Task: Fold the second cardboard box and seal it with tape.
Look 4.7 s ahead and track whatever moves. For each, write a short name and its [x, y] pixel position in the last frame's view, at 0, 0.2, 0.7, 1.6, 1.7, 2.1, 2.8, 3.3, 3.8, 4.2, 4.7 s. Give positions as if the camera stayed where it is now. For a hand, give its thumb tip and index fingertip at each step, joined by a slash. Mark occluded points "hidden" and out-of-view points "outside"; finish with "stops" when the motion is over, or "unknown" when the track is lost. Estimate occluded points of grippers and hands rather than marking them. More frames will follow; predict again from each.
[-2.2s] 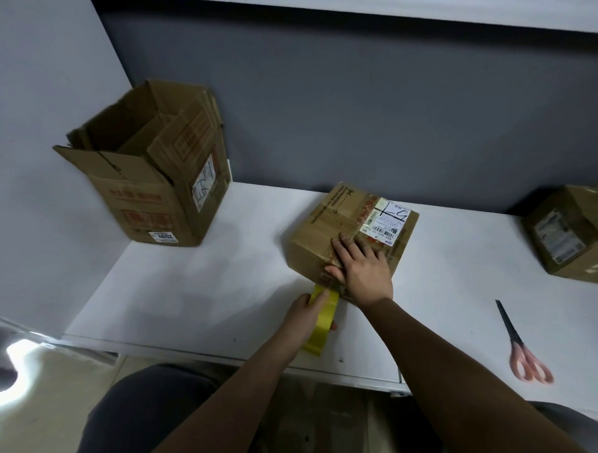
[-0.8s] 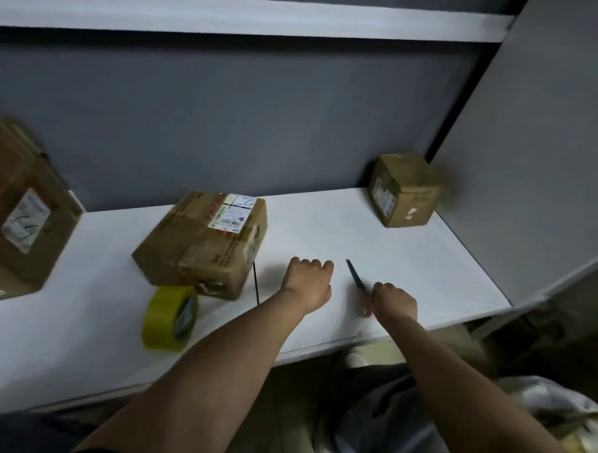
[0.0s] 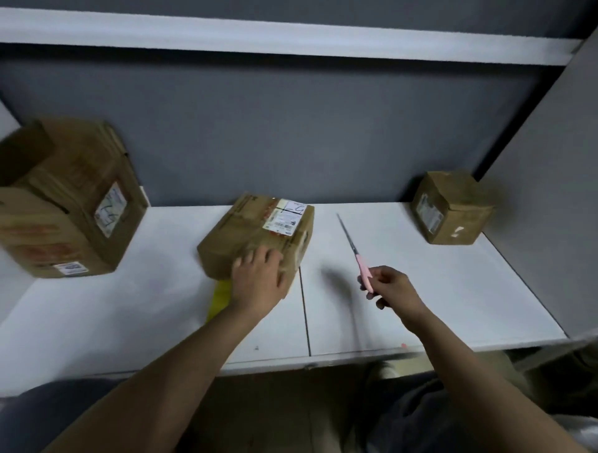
yellow roll of packing tape: [220, 302] [232, 307] [224, 309] [225, 304] [225, 305] [217, 318] [207, 327] [215, 323] [335, 277] [341, 279] [346, 281]
pink-handled scissors: [359, 259] [308, 282] [275, 300] [265, 287] [265, 287] [264, 296] [261, 307] [299, 314] [384, 283] [382, 288] [382, 292]
left hand: [283, 273]/[277, 261] [245, 287]/[227, 265] [234, 303]/[219, 283] [234, 302]/[219, 280] [233, 303]/[218, 281] [224, 323]/[209, 291] [215, 341]/[199, 303] [224, 345]/[211, 299] [328, 322]/[340, 280] [322, 318]/[356, 293] [344, 304]/[362, 290]
right hand: [364, 278]/[362, 281] [306, 300]/[322, 303] [268, 303]/[294, 314] [269, 295]/[279, 300] [269, 296]/[276, 302] [264, 303]/[278, 313] [259, 314]/[278, 326] [308, 324]/[307, 333] [385, 287]/[399, 288] [391, 292]/[393, 289] [388, 292]/[396, 288]

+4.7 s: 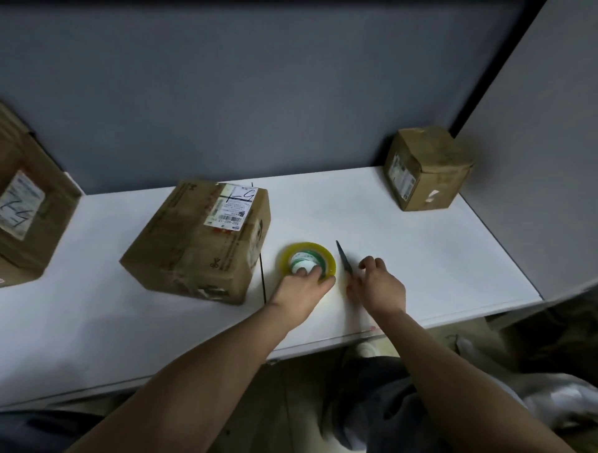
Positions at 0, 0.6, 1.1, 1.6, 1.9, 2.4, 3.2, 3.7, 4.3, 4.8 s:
closed brown cardboard box with white label and red-printed tape: [199, 242] [193, 235] [198, 237] [188, 244] [183, 259] [180, 258] [177, 265] [178, 274] [180, 271] [171, 281]
left hand: [305, 291]/[325, 273] [160, 280]/[164, 256] [181, 301]/[172, 263] [167, 302]/[172, 269] [176, 273]/[183, 238] [177, 262]/[183, 228] [189, 310]/[184, 259] [196, 249]/[198, 222] [187, 239]/[183, 213] [175, 275]/[177, 248]
right hand: [355, 272]/[363, 266] [177, 276]/[181, 244] [186, 284]/[200, 258] [183, 303]/[190, 265] [175, 268]/[185, 233] [186, 258]/[194, 231] [205, 306]/[199, 278] [169, 284]/[184, 241] [190, 268]/[207, 236] [228, 265]/[236, 248]

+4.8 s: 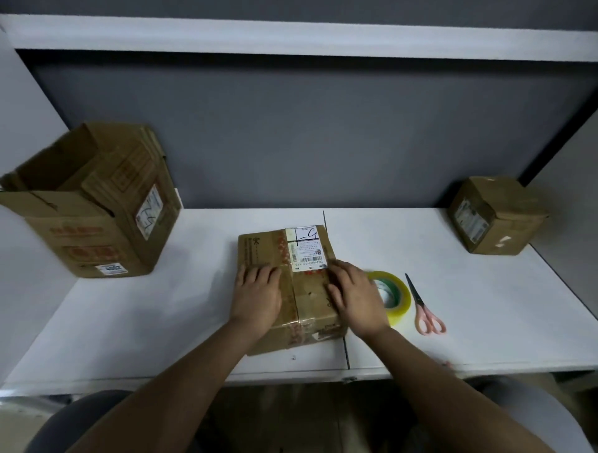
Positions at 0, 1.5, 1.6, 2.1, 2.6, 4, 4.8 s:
yellow roll of packing tape: [388, 297] [393, 262] [387, 260] [365, 261] [353, 276] [297, 268] [278, 269]
left hand: [282, 284]/[282, 261] [398, 297]/[399, 263] [393, 295]/[396, 262] [381, 301]/[382, 278] [366, 279]/[361, 268] [313, 237]/[299, 252] [290, 290]/[292, 237]
right hand: [328, 281]/[330, 268] [411, 271]/[417, 225] [409, 270]/[412, 225] [395, 237]/[399, 238] [387, 238]/[384, 243] [358, 216]/[357, 220] [346, 213]/[352, 222]

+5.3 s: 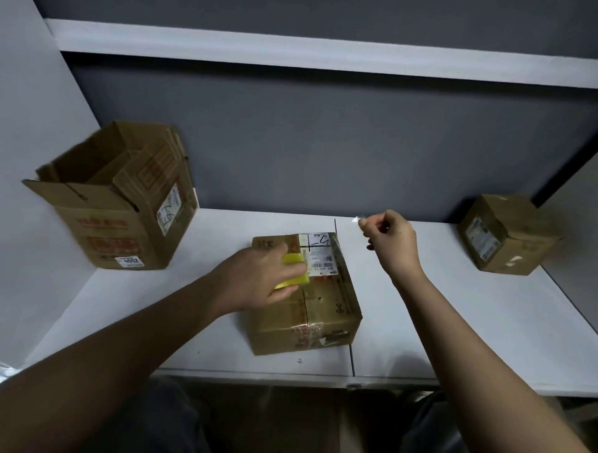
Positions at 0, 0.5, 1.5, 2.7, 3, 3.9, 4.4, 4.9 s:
closed brown cardboard box with white label and red-printed tape: [304, 294] [304, 294] [302, 289] [302, 290] [299, 285] [298, 287] [295, 287] [292, 286]
yellow roll of packing tape: [288, 271] [259, 266] [261, 269] [262, 270] [261, 269] [268, 262] [238, 265] [214, 291]
left hand: [292, 287]/[297, 271] [278, 262]/[290, 239] [291, 264]/[307, 252] [288, 260]/[296, 239] [287, 260]/[296, 238] [283, 257]/[282, 225] [266, 262]/[269, 240] [240, 291]/[244, 271]
right hand: [365, 218]/[370, 227] [366, 235]/[369, 243] [341, 263]/[336, 275] [347, 276]/[352, 277] [308, 282]/[329, 253] [272, 292]/[295, 253] [272, 296]/[294, 257] [267, 295]/[283, 258]

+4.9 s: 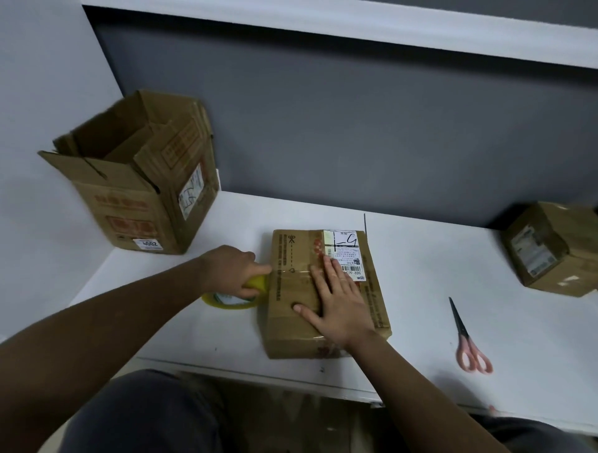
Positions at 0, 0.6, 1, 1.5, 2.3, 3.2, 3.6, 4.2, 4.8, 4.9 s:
closed brown cardboard box with white label and red-printed tape: [324, 293] [323, 290] [328, 289] [331, 288] [335, 288] [340, 276] [377, 294] [381, 289] [378, 287] [378, 286]
yellow roll of packing tape: [236, 289] [238, 292] [241, 292] [244, 289] [237, 304] [284, 245] [379, 226] [357, 234] [323, 244] [303, 247]
left hand: [265, 290]/[269, 268] [261, 293]/[258, 262] [257, 295]/[254, 267] [244, 285]/[254, 246] [250, 308]/[262, 286] [309, 236]/[323, 196] [398, 216]/[405, 175] [390, 232]/[390, 204] [358, 247]/[363, 226] [340, 251]/[350, 229]
right hand: [296, 300]/[314, 258] [269, 291]/[273, 258] [269, 270]/[300, 247] [275, 272]/[302, 242] [284, 276]/[302, 245] [339, 231]/[337, 215] [403, 248]/[395, 227] [375, 271]/[397, 226] [375, 271]/[385, 233] [378, 270]/[387, 232]

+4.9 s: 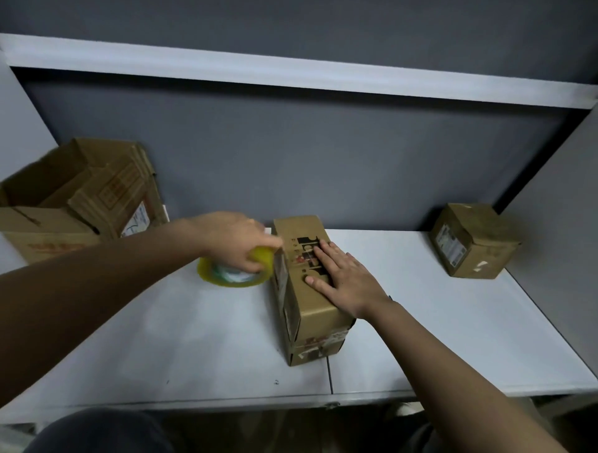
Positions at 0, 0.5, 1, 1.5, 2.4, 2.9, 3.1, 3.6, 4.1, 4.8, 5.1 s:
closed brown cardboard box with white label and red-printed tape: [310, 290] [307, 289] [307, 288] [292, 297] [299, 304] [299, 303] [298, 302] [297, 300] [297, 300] stops
yellow roll of packing tape: [236, 264] [246, 294] [252, 296] [269, 260] [320, 267] [276, 277] [239, 283] [237, 287] [241, 282] [207, 317] [213, 320]
left hand: [270, 263]/[278, 243] [269, 291]/[270, 271] [260, 297]/[266, 264] [269, 257]/[266, 223] [318, 266]/[325, 231] [299, 273]/[311, 255] [272, 283]/[272, 268] [274, 282]/[275, 267] [255, 288]/[263, 263] [233, 314]/[241, 294] [235, 314]/[243, 294]
right hand: [306, 276]/[314, 243] [305, 258]/[314, 245] [281, 262]/[310, 232] [315, 262]/[312, 261] [324, 306]/[330, 276] [319, 303]/[333, 270] [315, 305]/[328, 273] [269, 305]/[291, 268] [261, 314]/[284, 271] [262, 307]/[282, 274] [253, 277]/[268, 253]

